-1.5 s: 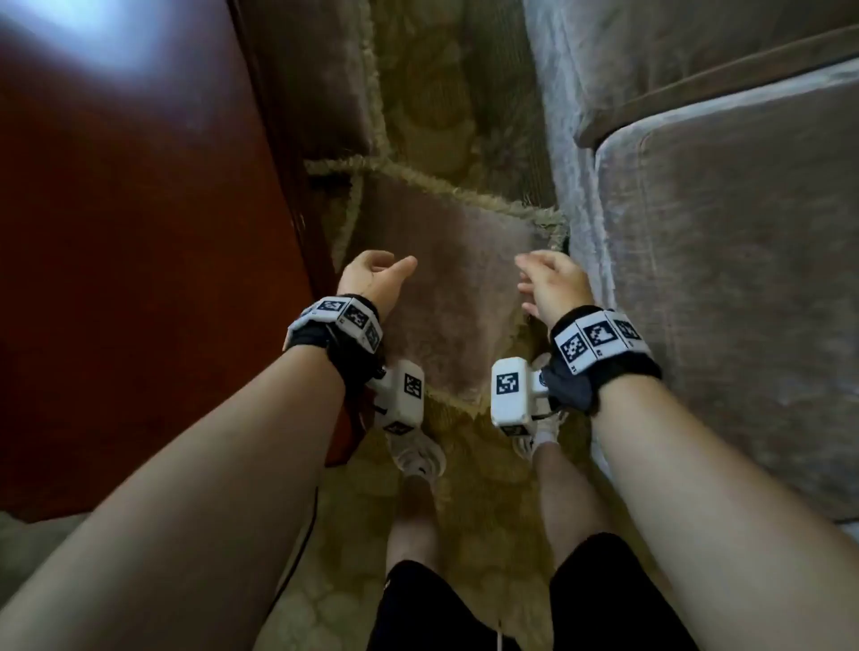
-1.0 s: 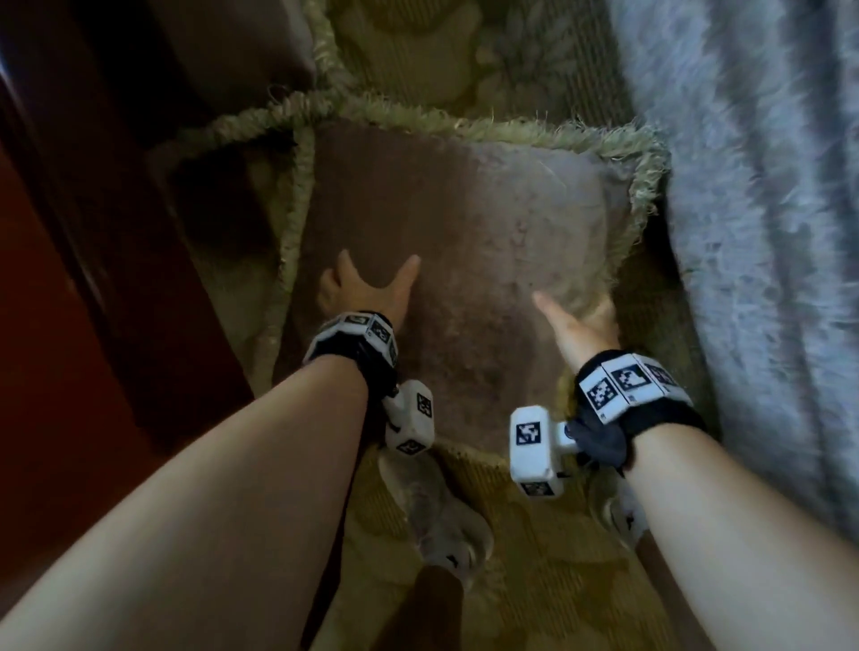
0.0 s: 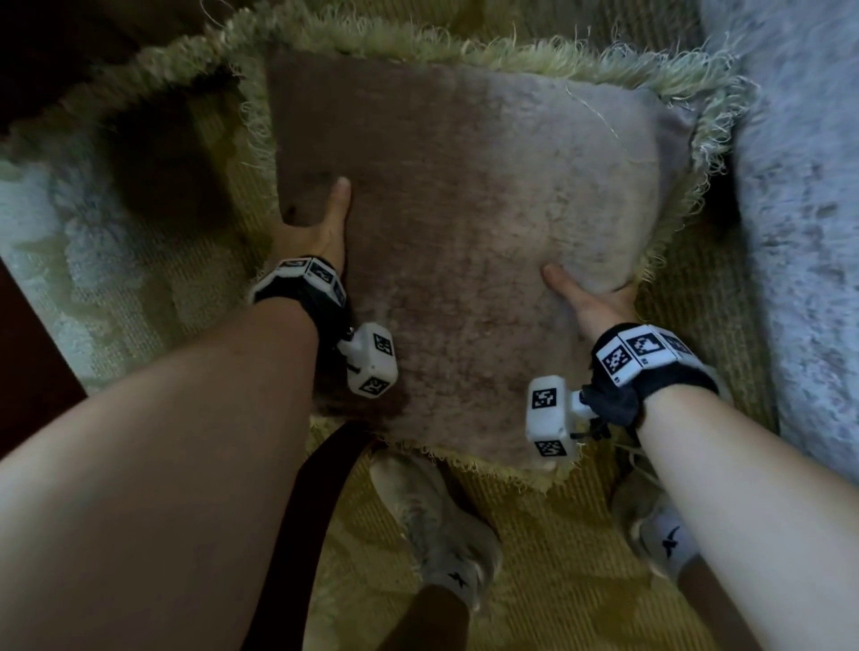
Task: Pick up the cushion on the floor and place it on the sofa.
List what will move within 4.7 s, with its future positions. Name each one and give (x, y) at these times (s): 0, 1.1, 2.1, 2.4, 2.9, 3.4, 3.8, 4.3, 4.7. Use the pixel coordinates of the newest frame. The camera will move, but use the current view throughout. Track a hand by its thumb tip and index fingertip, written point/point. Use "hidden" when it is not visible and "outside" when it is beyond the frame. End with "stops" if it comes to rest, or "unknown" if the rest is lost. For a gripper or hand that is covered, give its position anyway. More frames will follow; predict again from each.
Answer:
taupe fringed cushion with loose thread: (476, 248) (752, 464) hidden hidden hidden hidden hidden hidden hidden
left hand: (345, 173)/(275, 212) (422, 122)/(217, 194) unknown
right hand: (548, 264)/(623, 276) (848, 326)/outside unknown

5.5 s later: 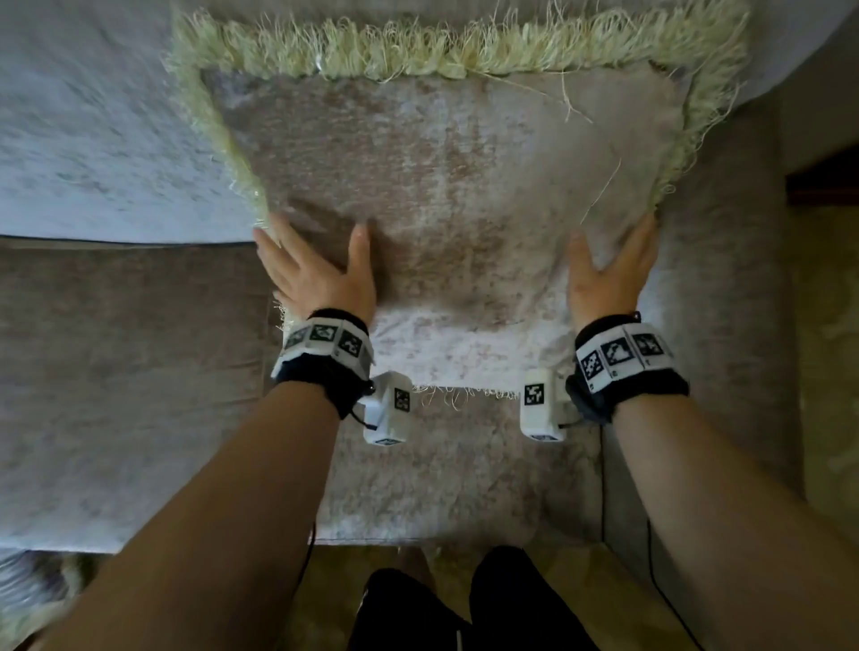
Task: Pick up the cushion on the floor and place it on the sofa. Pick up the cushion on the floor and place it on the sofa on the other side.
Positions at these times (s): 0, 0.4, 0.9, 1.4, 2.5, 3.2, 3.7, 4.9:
left hand: (361, 225)/(273, 212) (438, 171)/(386, 113) (417, 281)/(368, 239) (397, 334)/(350, 301) unknown
right hand: (572, 227)/(644, 212) (485, 181)/(535, 123) (498, 284)/(559, 247) (493, 332)/(559, 306) unknown

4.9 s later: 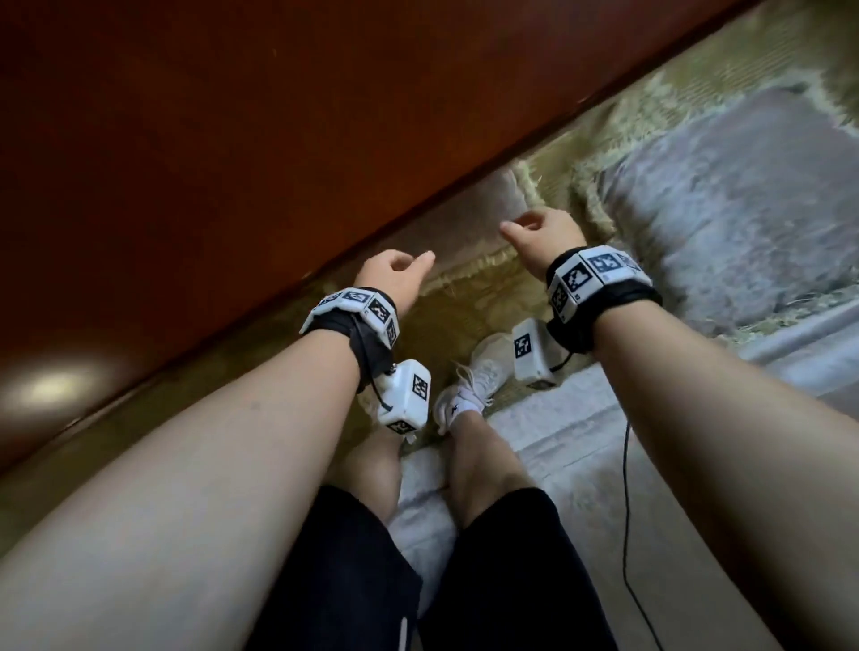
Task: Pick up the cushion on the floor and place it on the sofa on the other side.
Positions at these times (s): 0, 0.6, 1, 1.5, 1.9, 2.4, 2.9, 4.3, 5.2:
taupe cushion with short fringe: (456, 221) (434, 231) (434, 227) (460, 246) (466, 250) (520, 265) (543, 281) outside outside
left hand: (431, 250)/(413, 264) (373, 244)/(337, 255) (424, 270)/(373, 284) (417, 256)/(369, 262) (421, 256)/(372, 256) (480, 236)/(428, 257) (537, 251)/(434, 236) unknown
right hand: (499, 221)/(508, 227) (477, 190)/(524, 178) (495, 220)/(512, 238) (533, 225)/(571, 236) (522, 213)/(549, 229) (610, 240)/(661, 271) (701, 264)/(766, 305) unknown

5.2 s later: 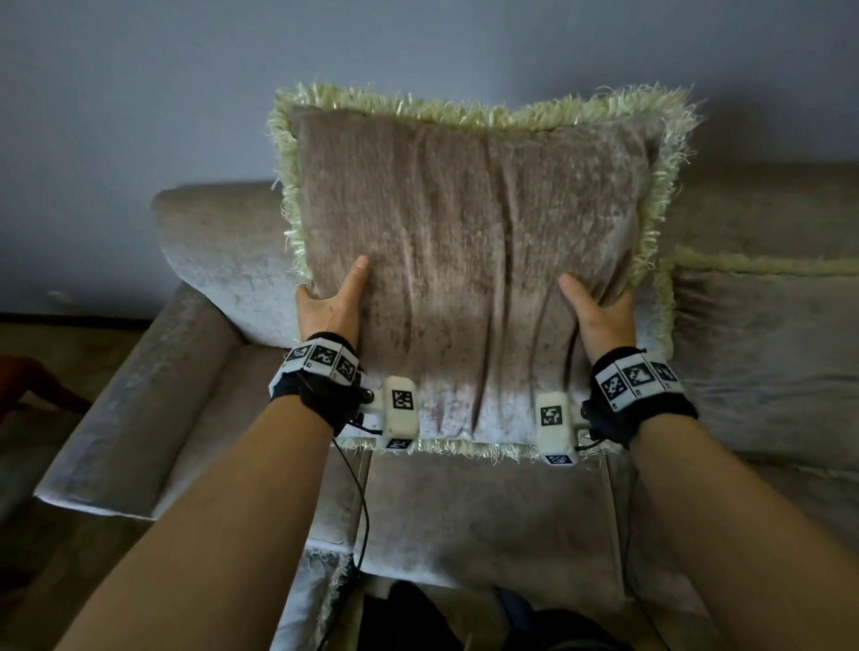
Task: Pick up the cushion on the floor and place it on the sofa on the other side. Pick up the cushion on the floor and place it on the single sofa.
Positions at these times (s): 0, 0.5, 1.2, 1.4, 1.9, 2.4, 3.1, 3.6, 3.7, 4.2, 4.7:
taupe cushion with short fringe: (470, 275) (457, 285) (476, 313) (482, 311) (478, 309) (482, 308) (477, 328) (474, 340) (475, 335) (475, 315) (475, 315)
left hand: (361, 257)/(326, 283) (393, 276)/(385, 296) (423, 313)/(404, 327) (428, 315)/(401, 330) (456, 332)/(435, 311) (474, 302)/(458, 280) (467, 354)/(438, 341) (455, 383)/(419, 370) (449, 389)/(420, 375) (417, 333)/(411, 334) (261, 306)/(243, 304)
right hand: (561, 277)/(610, 280) (512, 281)/(551, 297) (520, 315)/(544, 338) (532, 330)/(559, 339) (505, 330)/(537, 319) (498, 294)/(525, 279) (496, 351)/(526, 343) (493, 382)/(528, 372) (497, 391)/(531, 381) (462, 332)/(464, 332) (327, 300)/(327, 297)

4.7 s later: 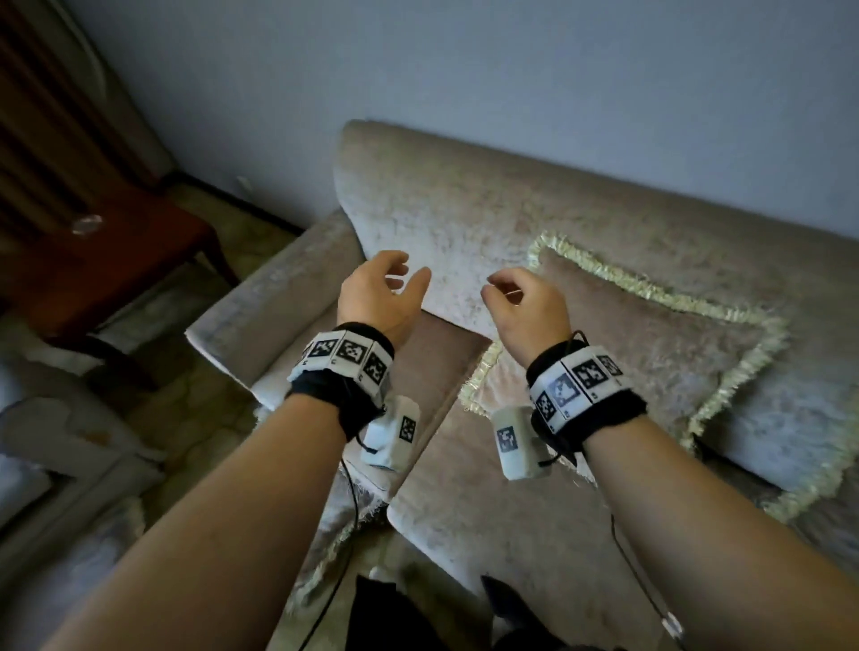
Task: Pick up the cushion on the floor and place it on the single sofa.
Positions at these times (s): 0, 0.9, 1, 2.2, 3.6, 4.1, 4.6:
taupe cushion with shaggy fringe: (336, 523) (336, 523) (336, 523) (336, 523) (323, 478) (324, 478) (293, 494)
left hand: (424, 266)/(407, 257) outside outside (32, 490)/(42, 499) (253, 524)/(250, 547) (248, 516)/(260, 543) (215, 538)/(237, 558)
right hand: (486, 283)/(484, 279) (27, 349)/(42, 345) (10, 353)/(24, 351) (91, 430)/(98, 428) (283, 476)/(302, 440) (282, 469)/(312, 439) (258, 477)/(285, 458)

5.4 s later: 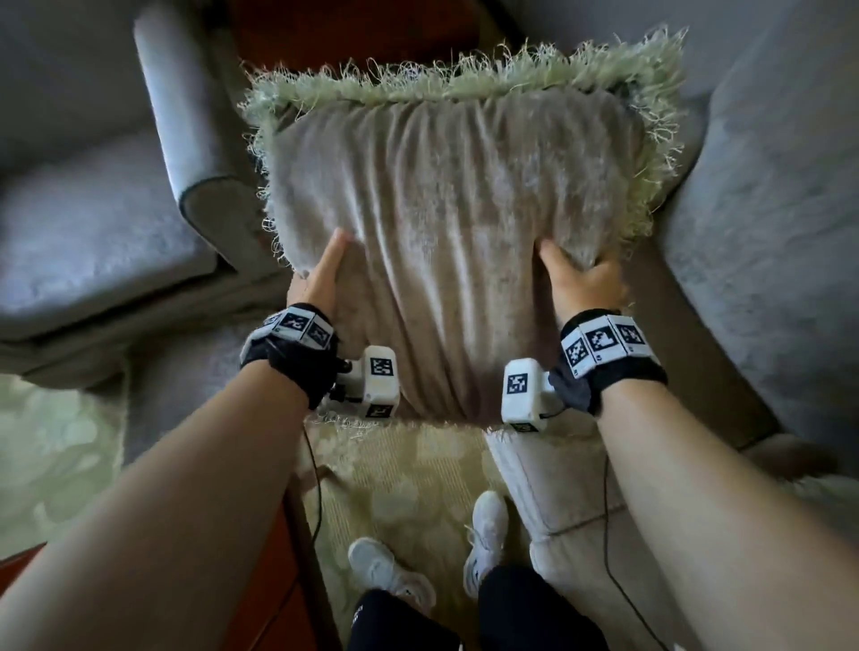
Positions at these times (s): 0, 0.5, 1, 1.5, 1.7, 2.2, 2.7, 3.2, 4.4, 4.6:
taupe cushion with shaggy fringe: (450, 242) outside hidden outside outside outside outside outside (790, 244) (798, 240)
left hand: (345, 225)/(339, 268) outside unknown
right hand: (543, 234)/(580, 254) outside unknown

